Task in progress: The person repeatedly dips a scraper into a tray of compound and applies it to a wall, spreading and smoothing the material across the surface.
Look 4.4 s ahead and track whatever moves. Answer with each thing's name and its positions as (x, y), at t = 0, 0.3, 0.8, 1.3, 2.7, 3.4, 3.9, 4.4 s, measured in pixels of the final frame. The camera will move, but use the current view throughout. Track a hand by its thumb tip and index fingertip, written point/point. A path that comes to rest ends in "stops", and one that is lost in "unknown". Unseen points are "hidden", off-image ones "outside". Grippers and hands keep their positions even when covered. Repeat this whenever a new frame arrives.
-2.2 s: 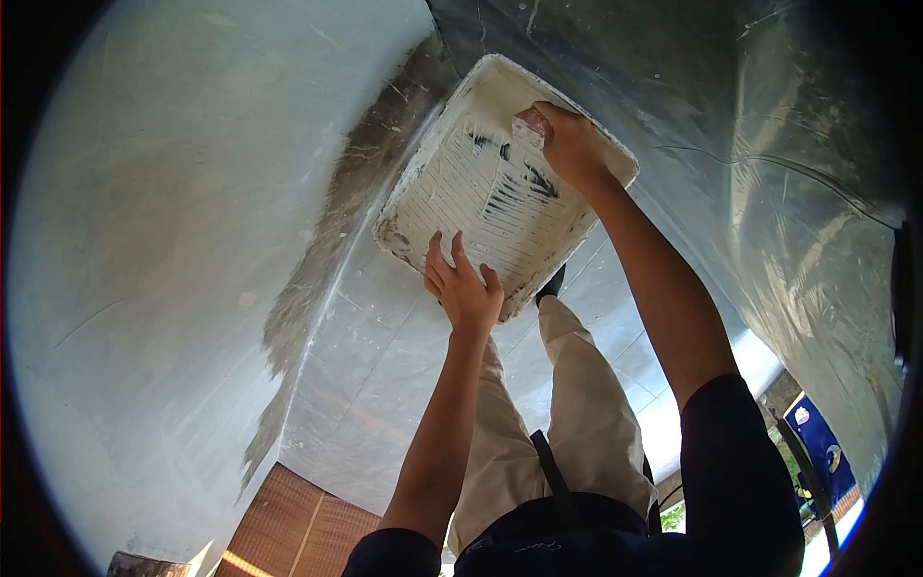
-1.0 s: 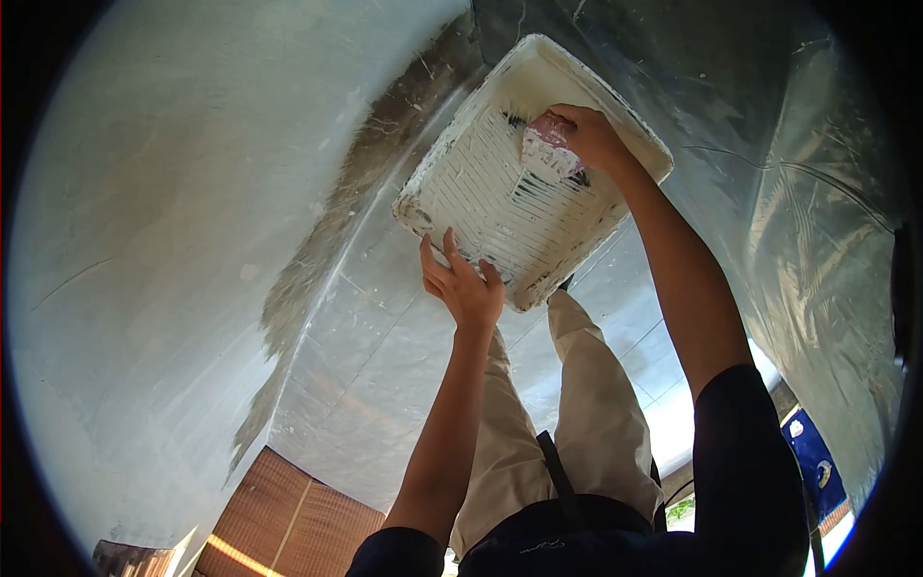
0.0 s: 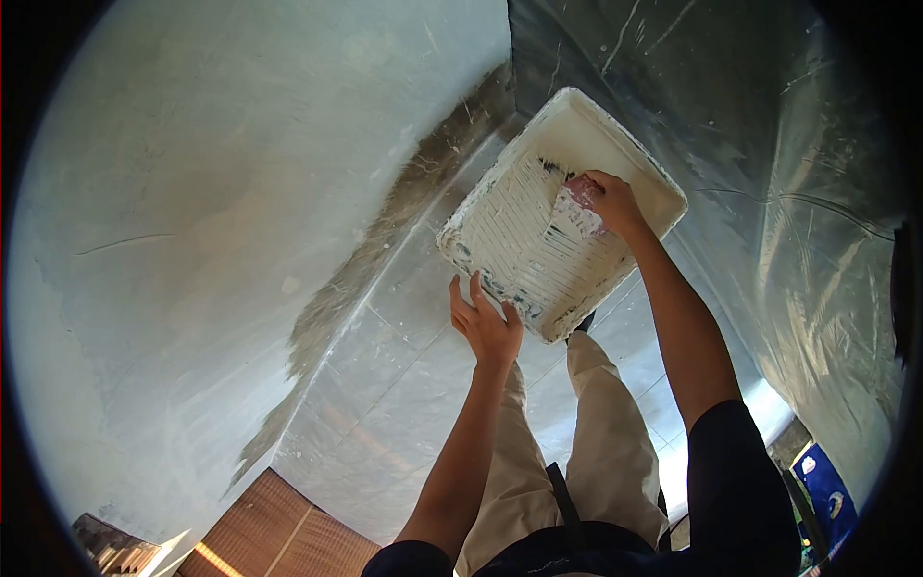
red plastic scraper: (580, 203) (569, 219) (547, 234) (348, 100) hidden hidden hidden hidden
left hand: (503, 304)/(475, 273) (499, 307)/(473, 275) (456, 299)/(426, 258) (242, 308)/(162, 257) unknown
right hand: (588, 188)/(581, 174) (581, 200)/(576, 185) (555, 220)/(548, 214) (401, 86)/(378, 52) unknown

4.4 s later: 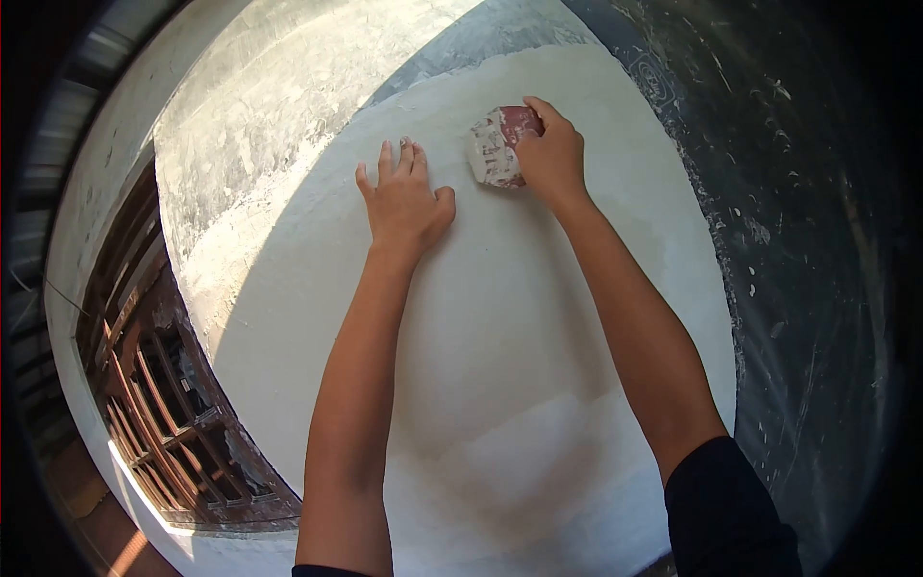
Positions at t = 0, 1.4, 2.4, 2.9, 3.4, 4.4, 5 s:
red plastic scraper: (503, 144) (539, 148) (572, 146) (518, 166) (552, 129) (540, 147) (558, 141)
right hand: (535, 137)/(538, 105) (566, 147)/(569, 118) (578, 140)/(579, 111) (550, 145)/(547, 111) (559, 124)/(562, 94) (564, 139)/(563, 108) (570, 136)/(574, 105)

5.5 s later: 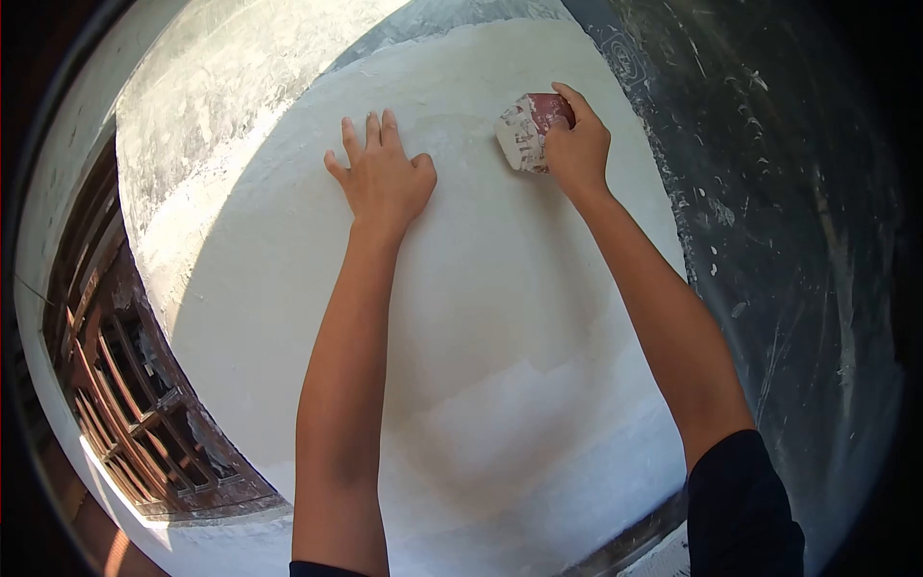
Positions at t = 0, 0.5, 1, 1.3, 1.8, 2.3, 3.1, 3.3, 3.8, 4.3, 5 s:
red plastic scraper: (531, 130) (597, 246) (673, 396) (700, 462) (717, 529) (726, 556) (722, 567) (719, 568) (723, 551) (720, 554) (686, 558)
left hand: (408, 160)/(387, 115) (541, 295)/(543, 259) (629, 442)/(643, 427) (650, 500)/(662, 487) (666, 556)/(672, 537) outside/(669, 567) outside/(637, 576) outside outside outside outside/(626, 571)
right hand: (558, 122)/(556, 91) (623, 237)/(619, 213) (692, 385)/(688, 368) (714, 453)/(712, 441) (723, 521)/(724, 517) (734, 550)/(736, 542) (726, 562)/(738, 556) (726, 562)/(736, 556) (733, 545)/(732, 535) (728, 546)/(727, 535) (694, 553)/(693, 546)

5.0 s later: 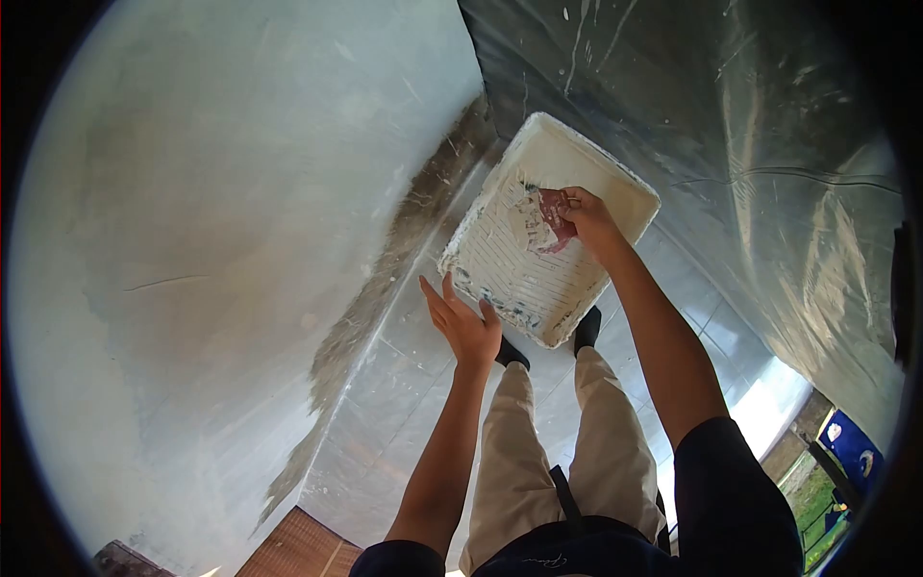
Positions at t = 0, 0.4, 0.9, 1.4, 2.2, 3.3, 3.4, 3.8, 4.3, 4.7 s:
red plastic scraper: (547, 218) (410, 112) hidden hidden hidden hidden hidden hidden hidden hidden
left hand: (481, 303)/(446, 273) (342, 253)/(293, 207) unknown
right hand: (557, 209)/(550, 194) (442, 105)/(423, 83) unknown

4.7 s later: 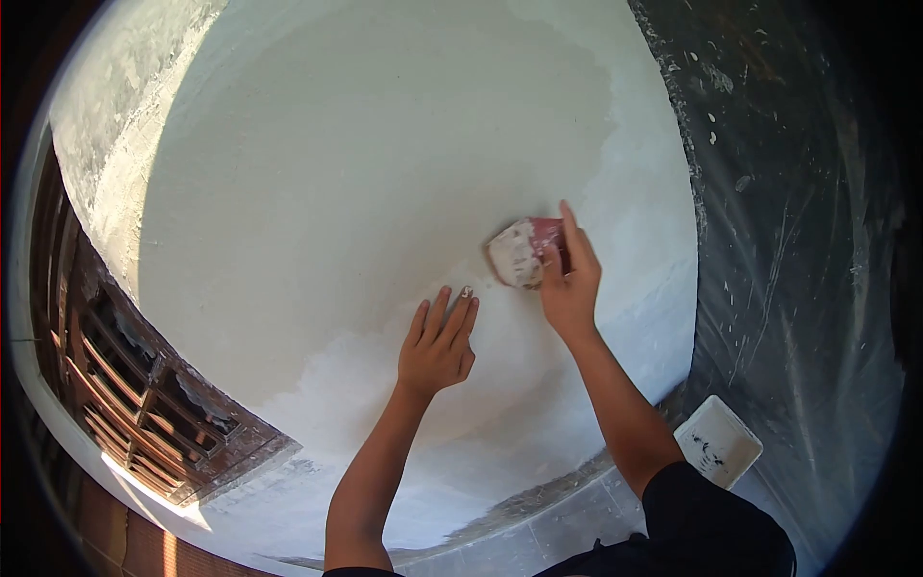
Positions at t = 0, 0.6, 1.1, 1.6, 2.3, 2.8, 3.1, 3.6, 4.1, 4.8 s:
red plastic scraper: (526, 251) (537, 243) (549, 251) (549, 256) (542, 270) (542, 264) (527, 270) (575, 250) (494, 248) (499, 263)
right hand: (562, 248)/(575, 204) (565, 245)/(579, 201) (562, 256)/(582, 219) (568, 261)/(593, 226) (569, 271)/(590, 236) (567, 268)/(581, 234) (554, 274)/(568, 240) (582, 255)/(604, 226) (538, 245)/(546, 207) (547, 255)/(551, 216)

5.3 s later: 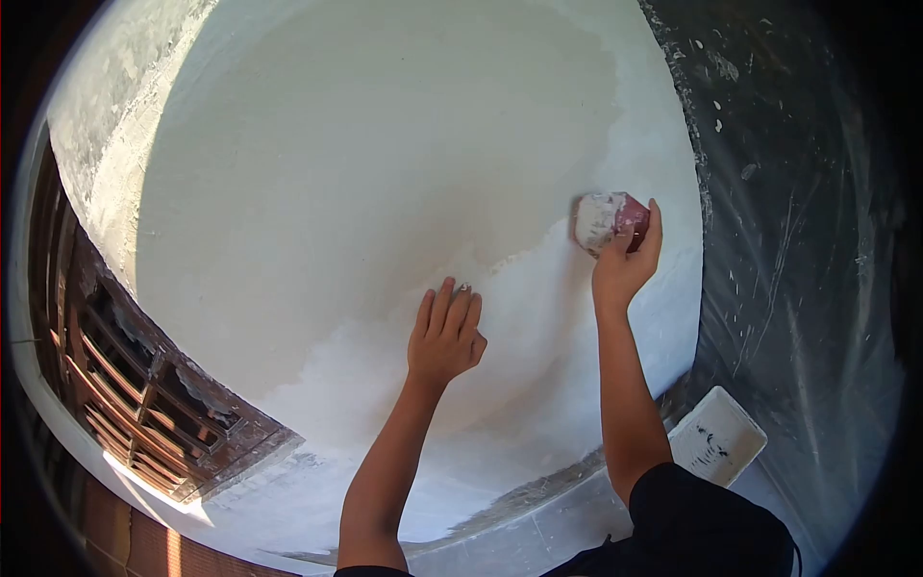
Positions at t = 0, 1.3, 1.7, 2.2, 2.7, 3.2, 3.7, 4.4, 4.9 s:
red plastic scraper: (610, 222) (578, 208) (611, 201) (605, 222) (637, 329) (695, 395) (734, 422) (732, 429) (736, 432)
left hand: (468, 324)/(474, 295) (471, 327)/(481, 304) (473, 327)/(481, 304) (472, 326)/(478, 306) (592, 399)/(603, 378) (653, 453)/(659, 432) (678, 473)/(683, 451) (678, 495)/(677, 471) (676, 490)/(659, 474)
right hand: (599, 227)/(614, 193) (587, 215)/(600, 182) (616, 207)/(637, 179) (628, 224)/(642, 193) (657, 323)/(661, 297) (707, 390)/(709, 379) (743, 417)/(742, 409) stops

